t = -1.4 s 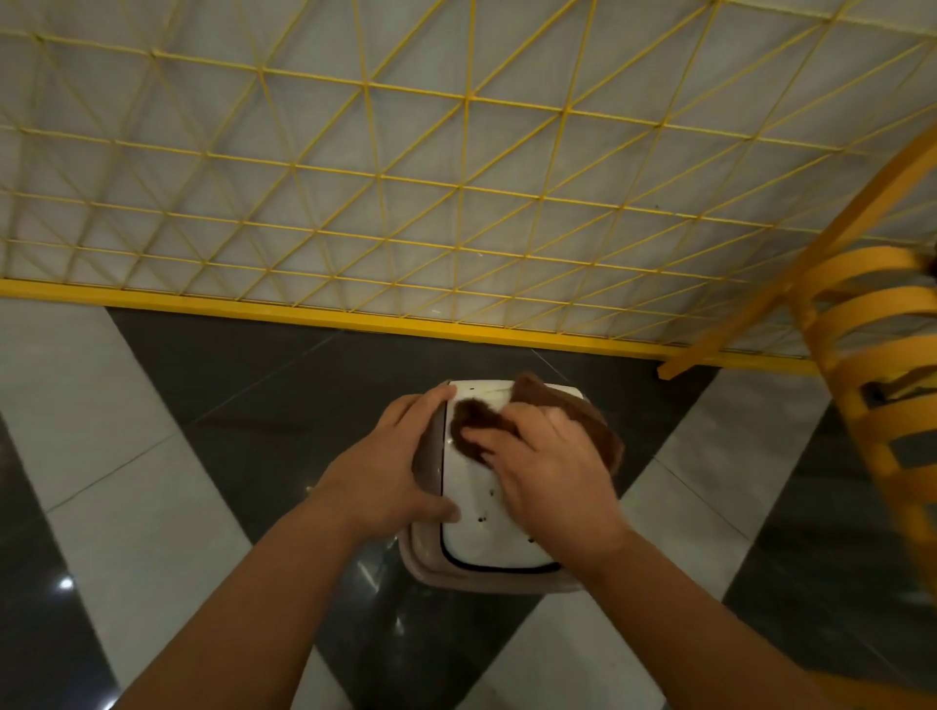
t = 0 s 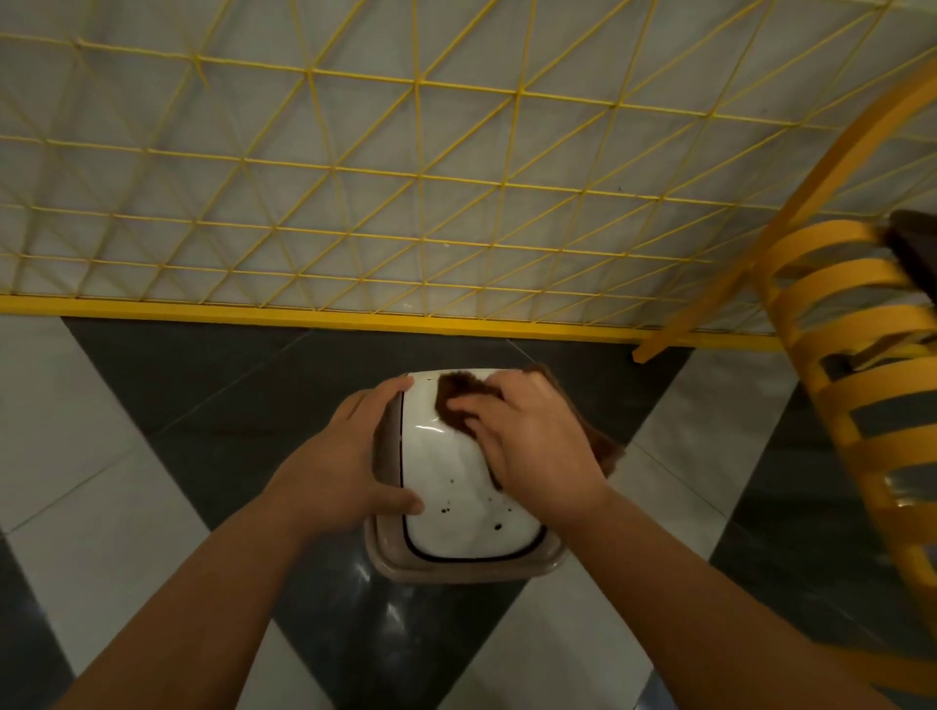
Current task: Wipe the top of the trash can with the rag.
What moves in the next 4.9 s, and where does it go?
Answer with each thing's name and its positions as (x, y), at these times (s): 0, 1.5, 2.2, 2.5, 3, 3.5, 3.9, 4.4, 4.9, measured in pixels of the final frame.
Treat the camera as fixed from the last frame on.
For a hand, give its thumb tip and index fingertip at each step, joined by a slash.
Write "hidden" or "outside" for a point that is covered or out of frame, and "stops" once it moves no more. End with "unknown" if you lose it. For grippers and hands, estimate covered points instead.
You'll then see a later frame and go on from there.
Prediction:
brown rag: (520, 410) (543, 421) (597, 509) (548, 460) (585, 500) (588, 551) (578, 466) (592, 537) (579, 402)
small trash can with white swing lid: (466, 476) (490, 492) (497, 488) (493, 485) (503, 483) (509, 485) (497, 479) (491, 488) (472, 468)
left hand: (423, 512)/(413, 373) (588, 530)/(495, 380) (574, 540)/(500, 378) (561, 553)/(509, 384) (558, 559)/(513, 385) (558, 556)/(506, 379) (555, 537)/(491, 373) (476, 413)/(410, 358) (407, 489)/(369, 415)
right hand: (471, 428)/(459, 400) (547, 401)/(531, 387) (585, 431)/(565, 425) (547, 444)/(528, 422) (580, 462)/(564, 453) (596, 496)/(578, 485) (567, 460)/(550, 435) (578, 511)/(593, 478) (572, 396)/(591, 363)

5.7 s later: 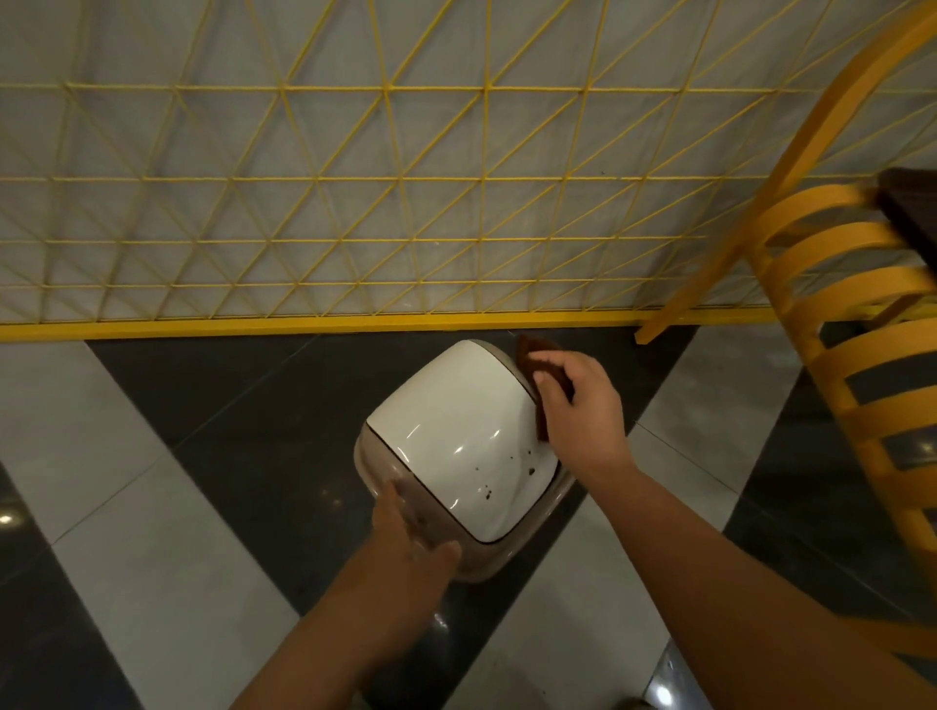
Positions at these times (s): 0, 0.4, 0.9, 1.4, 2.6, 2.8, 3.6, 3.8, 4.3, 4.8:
brown rag: (542, 378) (582, 499) (476, 497) (526, 505) (557, 490) (531, 583) (529, 395) (544, 401) (495, 344) (542, 373)
small trash can with white swing lid: (466, 454) (480, 459) (472, 472) (477, 472) (477, 468) (480, 468) (449, 460) (458, 453) (462, 459) (472, 457)
left hand: (461, 538)/(408, 461) (429, 409)/(417, 363) (421, 451)/(388, 403) (417, 450)/(388, 405) (424, 446)/(391, 402) (427, 445)/(397, 395) (419, 489)/(352, 423) (403, 466)/(357, 382) (401, 456)/(371, 382) (434, 459)/(378, 377)
right hand: (543, 373)/(535, 352) (602, 459)/(616, 434) (455, 512)/(447, 470) (525, 518)/(521, 485) (573, 476)/(567, 451) (561, 566)/(553, 535) (532, 390)/(528, 369) (550, 402)/(543, 374) (498, 345)/(486, 335) (550, 370)/(534, 364)

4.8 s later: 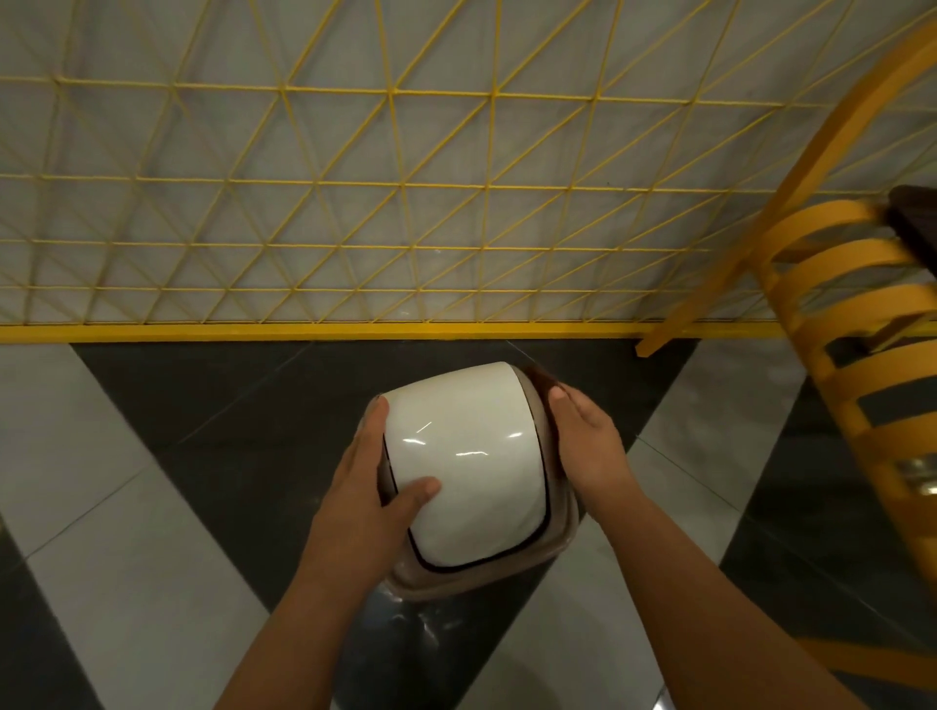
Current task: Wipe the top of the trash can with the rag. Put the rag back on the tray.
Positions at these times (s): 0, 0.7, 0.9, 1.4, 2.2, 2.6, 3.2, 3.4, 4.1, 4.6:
brown rag: (548, 388) (597, 536) (591, 444) (438, 386) (577, 385) (602, 508) (555, 580) (556, 523) (497, 544) (493, 525)
small trash can with white swing lid: (474, 476) (465, 479) (460, 478) (459, 472) (497, 475) (495, 472) stops
left hand: (435, 478)/(377, 390) (442, 488)/(350, 392) (453, 590)/(387, 467) (423, 552)/(367, 486) (441, 550)/(392, 475) (437, 549)/(388, 477) (436, 547)/(442, 467) (577, 634)/(550, 488) (421, 470)/(375, 442) (446, 538)/(461, 529)
right hand: (557, 385)/(539, 378) (610, 466)/(595, 455) (608, 398)/(609, 389) (354, 445)/(337, 425) (581, 378)/(580, 365) (600, 503)/(608, 482) (577, 537)/(529, 473) (595, 509)/(535, 428) (548, 459)/(581, 414) (528, 507)/(511, 453)

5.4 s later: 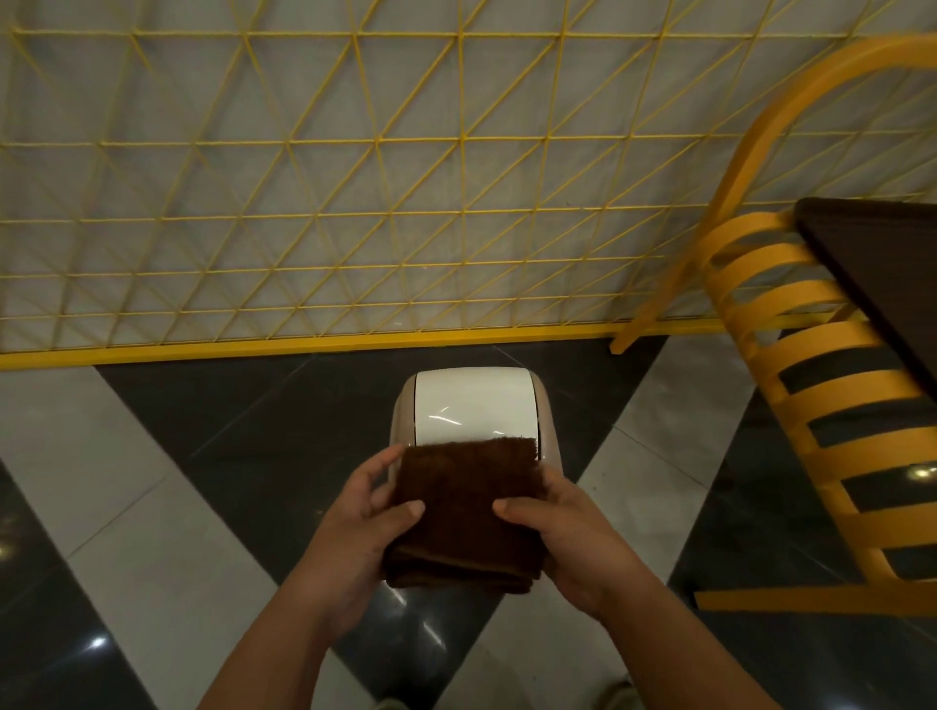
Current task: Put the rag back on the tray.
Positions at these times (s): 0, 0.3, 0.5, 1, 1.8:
brown rag: (466, 512) (477, 477) (514, 438) (666, 390) outside
left hand: (424, 507)/(409, 448) (432, 459)/(440, 410) (444, 412)/(469, 395) (634, 363)/(608, 317) outside
right hand: (491, 499)/(490, 465) (530, 469)/(516, 472) (587, 444)/(570, 450) (698, 386)/(697, 348) outside

